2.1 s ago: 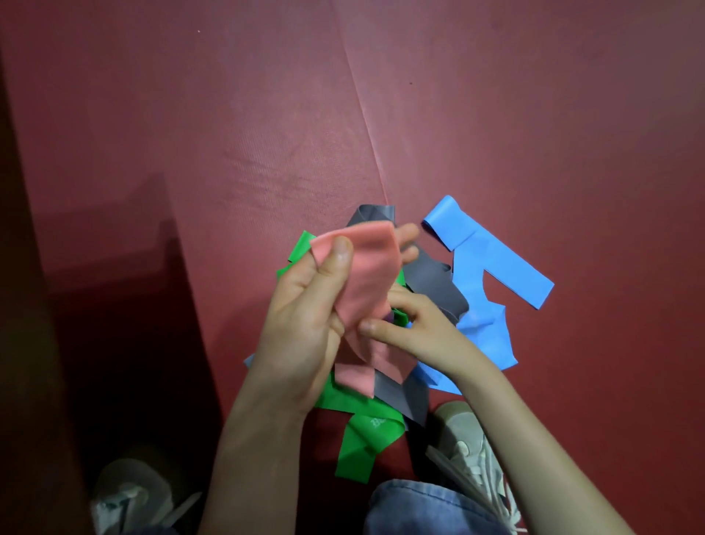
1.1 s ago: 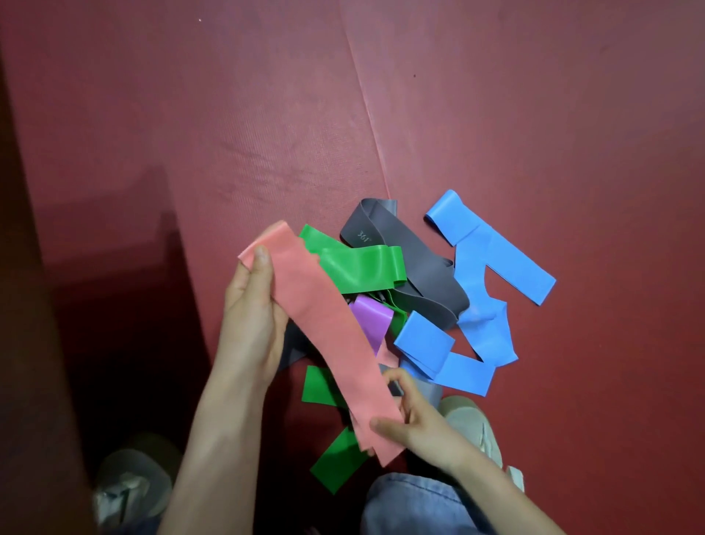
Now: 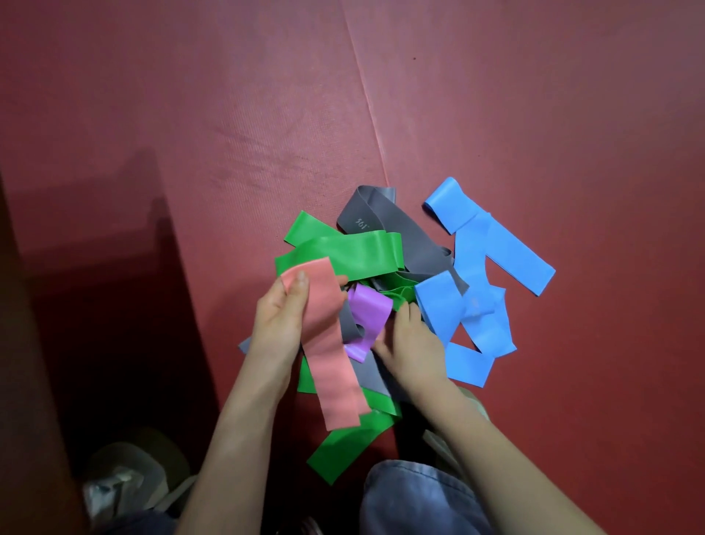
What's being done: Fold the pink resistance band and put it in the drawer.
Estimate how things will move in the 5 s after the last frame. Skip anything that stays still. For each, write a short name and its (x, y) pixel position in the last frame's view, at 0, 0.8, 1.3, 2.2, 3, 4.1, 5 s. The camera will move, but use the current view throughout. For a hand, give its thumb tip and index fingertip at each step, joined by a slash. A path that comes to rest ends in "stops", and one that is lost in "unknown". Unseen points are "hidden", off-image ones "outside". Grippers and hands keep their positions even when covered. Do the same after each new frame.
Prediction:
pink resistance band bundle: (325, 342) (326, 345) (330, 348) (337, 339) (315, 315) (307, 305) (309, 306)
pink resistance band: hidden (381, 335) (373, 301) (348, 297) hidden hidden hidden
left hand: (311, 270)/(329, 268) (305, 273)/(330, 269) (334, 276)/(356, 275) (312, 260)/(363, 263) (277, 241)/(318, 243) (270, 236)/(313, 231) (262, 230)/(297, 221)
right hand: (384, 323)/(398, 313) (364, 336)/(382, 344) (341, 271)/(353, 269) (333, 285)/(356, 216) (320, 334)/(321, 325) (313, 383)/(285, 355) (314, 362)/(330, 328)

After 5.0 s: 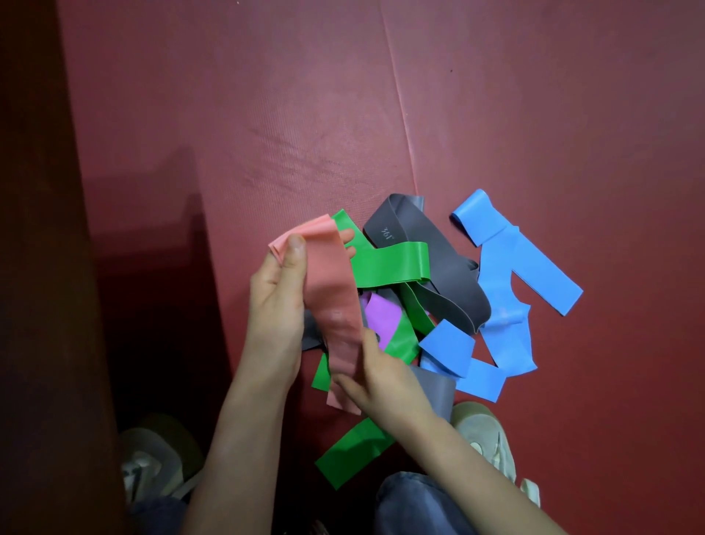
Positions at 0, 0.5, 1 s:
pink resistance band bundle: (336, 309) (323, 305) (368, 307)
left hand: (301, 231)/(335, 224) (270, 229)/(293, 229) (353, 231)/(392, 228)
right hand: (334, 365)/(352, 333) (343, 337)/(351, 265) (355, 360)/(346, 342)

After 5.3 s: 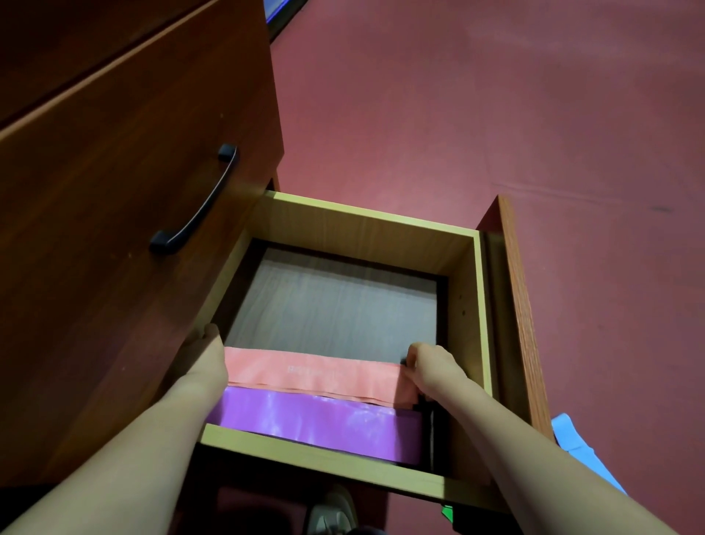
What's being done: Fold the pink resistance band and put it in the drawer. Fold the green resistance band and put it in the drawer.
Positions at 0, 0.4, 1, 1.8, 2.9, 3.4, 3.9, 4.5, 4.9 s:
pink resistance band bundle: (317, 375) (325, 375) (440, 415) hidden hidden hidden hidden hidden hidden
green resistance band: hidden hidden outside outside outside (486, 485) (473, 491) (479, 484) (479, 482)
green resistance band: hidden hidden hidden (503, 435) (503, 435) (503, 435) (503, 435) (489, 436) (504, 435)
left hand: (204, 354)/(211, 340) (217, 345)/(222, 323) (701, 429)/outside (492, 463)/(506, 459) (442, 463)/(451, 457) (488, 447)/(507, 454) (485, 433)/(500, 441) (486, 440)/(500, 447) (480, 436)/(495, 442)
right hand: (409, 365)/(408, 369) (414, 354)/(417, 340) (683, 447)/(668, 441) (540, 494)/(534, 492) (480, 490)/(479, 498) (497, 466)/(489, 467) (464, 510)/(464, 497) (529, 446)/(517, 421) (528, 440)/(525, 448)

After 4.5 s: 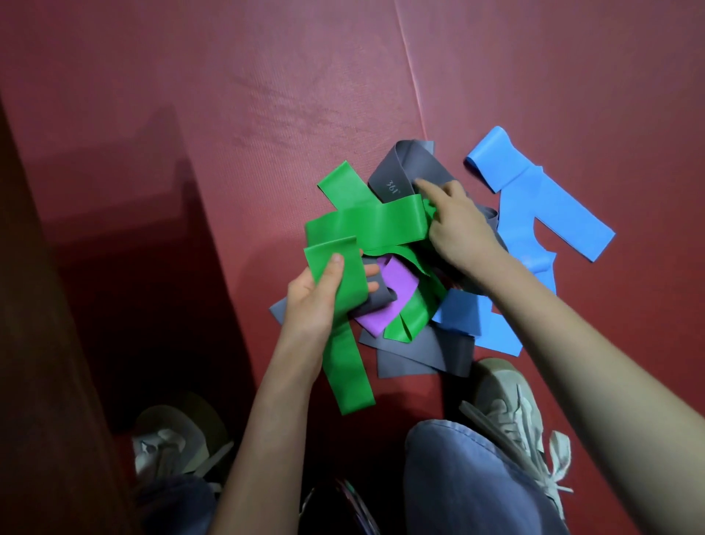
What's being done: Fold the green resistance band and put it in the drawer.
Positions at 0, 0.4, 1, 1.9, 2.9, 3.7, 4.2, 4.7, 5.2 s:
green resistance band: (342, 325) (339, 324) (349, 326) (334, 306) (341, 280) (359, 287) (352, 258) (338, 281) (348, 259)
green resistance band: (372, 224) (374, 226) (383, 270) (360, 257) (415, 292) (385, 282) hidden hidden hidden
left hand: (341, 252)/(365, 254) (328, 250)/(354, 250) (346, 241)/(364, 236) (347, 248)/(351, 231) (324, 209)/(357, 212) (375, 242)/(395, 238) (329, 189)/(376, 201) (301, 173)/(358, 184) (344, 195)/(380, 209)
right hand: (437, 212)/(416, 179) (420, 214)/(418, 229) (370, 215)/(385, 231) (400, 272)/(361, 242) (397, 257)/(400, 283) (363, 249)/(398, 245) (358, 312)/(362, 319) (355, 372)/(356, 361) (361, 319)/(370, 304)

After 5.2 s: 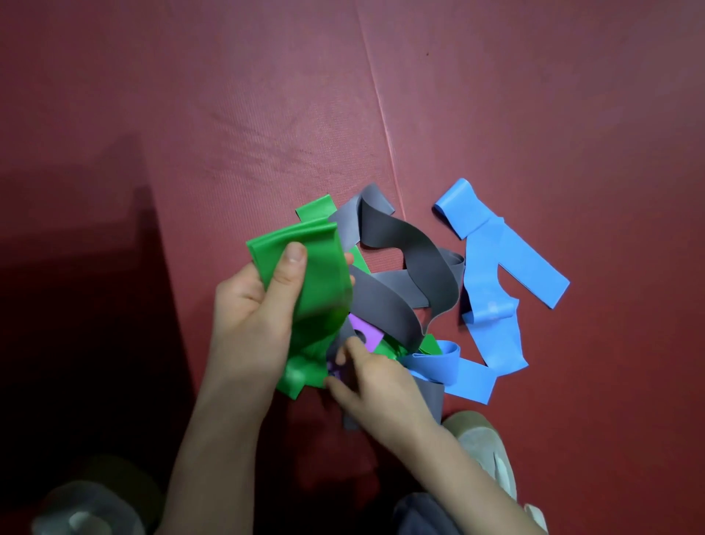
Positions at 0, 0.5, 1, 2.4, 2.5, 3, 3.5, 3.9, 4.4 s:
green resistance band: (314, 303) (313, 321) (314, 318) (327, 314) (329, 315) (324, 302) (332, 306) (304, 303) (299, 296)
green resistance band: (397, 349) (375, 364) (415, 348) (382, 290) (377, 289) (317, 339) (323, 314) hidden hidden
left hand: (313, 236)/(350, 253) (315, 272)/(334, 275) (307, 279)/(328, 276) (319, 281)/(353, 274) (321, 280)/(356, 273) (323, 283)/(355, 273) (328, 281)/(362, 271) (278, 253)/(318, 250) (255, 242)/(311, 226)
right hand: (326, 366)/(336, 349) (368, 389)/(390, 357) (423, 322)/(430, 326) (394, 300)/(402, 314) (390, 290)/(385, 302) (341, 295)/(331, 296) (335, 280)/(325, 286) (329, 311)/(326, 281) (388, 322)/(403, 336)

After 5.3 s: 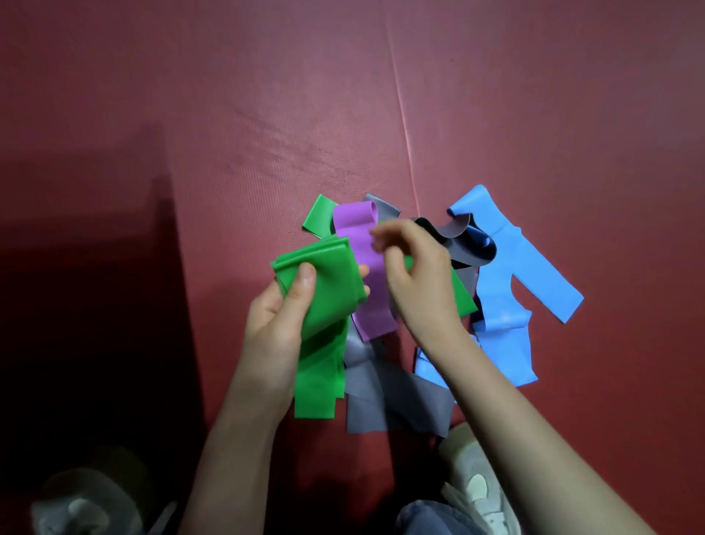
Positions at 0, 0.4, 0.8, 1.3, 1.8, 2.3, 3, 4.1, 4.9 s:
green resistance band: (325, 320) (326, 323) (323, 327) (323, 328) (318, 343) (315, 325) (310, 319) (330, 313) hidden
green resistance band: (454, 285) (428, 256) (435, 268) (431, 156) (337, 305) (316, 302) hidden hidden hidden
left hand: (320, 264)/(359, 260) (319, 276)/(359, 276) (317, 264)/(353, 269) (303, 262)/(345, 262) (299, 271)/(325, 264) (288, 274)/(335, 263) (267, 256)/(310, 265) (333, 263)/(358, 262) unknown
right hand: (392, 251)/(367, 236) (330, 203)/(343, 196) (341, 232)/(343, 221) (469, 61)/(489, 57) (318, 276)/(335, 266) (306, 274)/(310, 247) (313, 345)/(351, 362) (323, 364)/(332, 333) unknown

